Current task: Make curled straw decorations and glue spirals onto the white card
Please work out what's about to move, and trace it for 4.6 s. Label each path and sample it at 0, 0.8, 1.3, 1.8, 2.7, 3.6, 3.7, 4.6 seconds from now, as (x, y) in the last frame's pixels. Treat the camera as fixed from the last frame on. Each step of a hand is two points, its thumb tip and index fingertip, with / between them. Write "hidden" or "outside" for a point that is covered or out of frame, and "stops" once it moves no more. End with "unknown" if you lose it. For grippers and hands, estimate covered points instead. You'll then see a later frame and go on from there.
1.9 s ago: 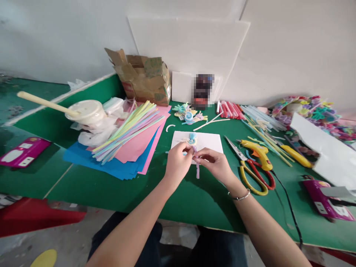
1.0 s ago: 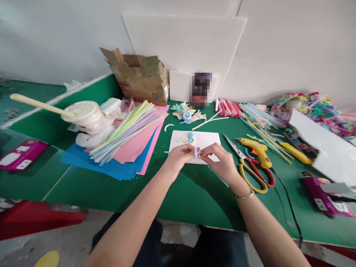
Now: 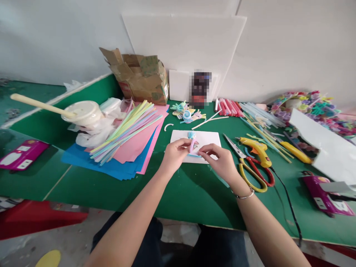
lilac pipe cleaner: (192, 146) (179, 149) stops
light blue pipe cleaner: (192, 155) (189, 157) (201, 134) (202, 140) (212, 144) (192, 145) (192, 146) (213, 155)
left hand: (196, 146)/(196, 145) (175, 148)/(176, 149) (177, 141)/(179, 138) (184, 146)/(189, 141) (203, 159)/(209, 165) (177, 130)/(181, 129) (177, 132)/(181, 130) (209, 165)/(213, 172)
right hand: (199, 153)/(199, 153) (201, 156)/(200, 159) (224, 136)/(223, 136) (219, 138)/(220, 138) (228, 134)/(228, 133) (201, 149)/(203, 154) (200, 151)/(203, 156) (216, 142)/(216, 150)

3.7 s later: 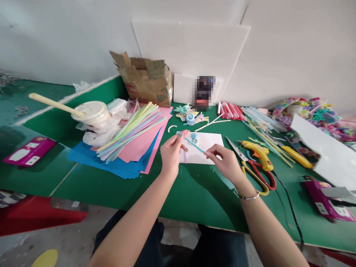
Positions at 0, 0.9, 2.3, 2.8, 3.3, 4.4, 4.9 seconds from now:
light blue pipe cleaner: (196, 147) (217, 156) (210, 155) (220, 164) (207, 143) (207, 149) (212, 155)
left hand: (182, 133)/(186, 132) (213, 166)/(216, 173) (203, 148)/(207, 150) (220, 173)/(221, 181) (201, 145)/(208, 150) (203, 149)/(204, 153) (210, 156)/(205, 168)
right hand: (204, 152)/(206, 157) (219, 144)/(219, 152) (221, 150)/(222, 160) (227, 141)/(224, 151) (219, 144)/(218, 154) (219, 146)/(220, 157) (223, 146)/(223, 159)

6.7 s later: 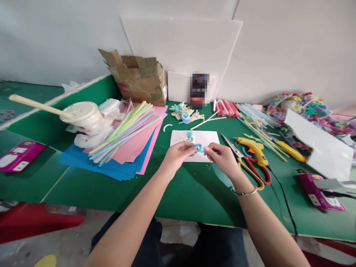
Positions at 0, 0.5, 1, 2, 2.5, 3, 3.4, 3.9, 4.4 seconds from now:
light blue pipe cleaner: (199, 148) (198, 150) (202, 150) (203, 151) (200, 151) (199, 150) (199, 150) (197, 151) (196, 155)
left hand: (199, 148)/(197, 147) (198, 148)/(196, 146) (201, 147)/(200, 145) (204, 153)/(203, 152) (199, 153)/(198, 150) (197, 152)/(198, 150) (198, 153)/(199, 151) (192, 148)/(194, 148) (192, 151)/(191, 152)
right hand: (204, 148)/(206, 157) (204, 148)/(200, 155) (205, 147)/(203, 152) (208, 148)/(208, 153) (203, 153)/(202, 155) (203, 150)/(202, 149) (202, 148)/(203, 149) (197, 154)/(199, 153) (194, 157)/(197, 157)

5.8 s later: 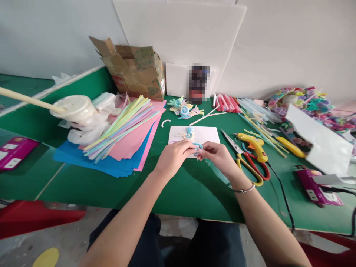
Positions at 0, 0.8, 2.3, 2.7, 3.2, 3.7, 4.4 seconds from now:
light blue pipe cleaner: (199, 148) (192, 143) (195, 143) (199, 145) (201, 147) (200, 156) (201, 139)
left hand: (196, 149)/(196, 151) (188, 139)/(187, 140) (189, 142)/(192, 143) (193, 146)/(196, 142) (195, 146)/(198, 141) (190, 146)/(191, 148) (168, 143)/(170, 142)
right hand: (197, 150)/(197, 153) (195, 147)/(195, 153) (201, 142)/(195, 145) (202, 141)/(199, 146) (202, 140)/(198, 146) (196, 147)/(193, 153) (205, 139)/(203, 141)

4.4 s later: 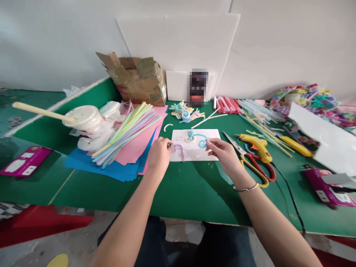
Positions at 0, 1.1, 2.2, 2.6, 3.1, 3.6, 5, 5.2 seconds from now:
lilac pipe cleaner: (179, 148) (190, 141) (192, 141) (197, 147) (198, 141) (201, 137) (204, 141) (204, 143)
light blue pipe cleaner: (202, 142) (197, 141) (192, 143) (197, 149) (200, 145) (200, 143) (198, 147) (197, 149)
left hand: (171, 146)/(172, 146) (191, 146)/(189, 142) (195, 144)/(193, 142) (195, 153)/(198, 149) (199, 147)/(196, 146) (201, 147)/(198, 143) (196, 144)/(196, 141) (195, 146)/(196, 145)
right hand: (206, 142)/(205, 143) (199, 148)/(200, 150) (199, 151)/(192, 147) (202, 147)/(198, 144) (203, 144)/(204, 143) (202, 144)/(205, 147) (199, 147)/(200, 148) (197, 149)/(199, 150)

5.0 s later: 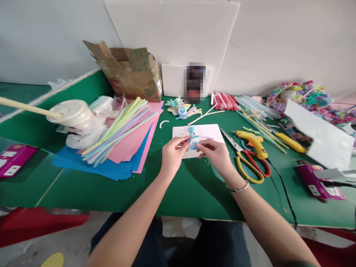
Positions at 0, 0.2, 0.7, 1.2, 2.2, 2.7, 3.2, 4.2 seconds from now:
lilac pipe cleaner: (200, 138) (201, 140) (198, 141) (194, 135) (193, 137) (195, 136) (198, 143) (190, 138)
left hand: (192, 141)/(193, 138) (191, 144)/(192, 142) (190, 150)/(190, 150) (196, 145)/(193, 144) (197, 148)/(194, 151) (191, 143)/(191, 144) (190, 147)/(191, 147) (189, 147)/(189, 146)
right hand: (195, 145)/(196, 146) (194, 147)/(196, 148) (193, 148)/(195, 148) (197, 143)/(196, 144) (195, 145)/(195, 146) (196, 143)/(196, 145) (190, 150)/(193, 152) (190, 152)/(190, 147)

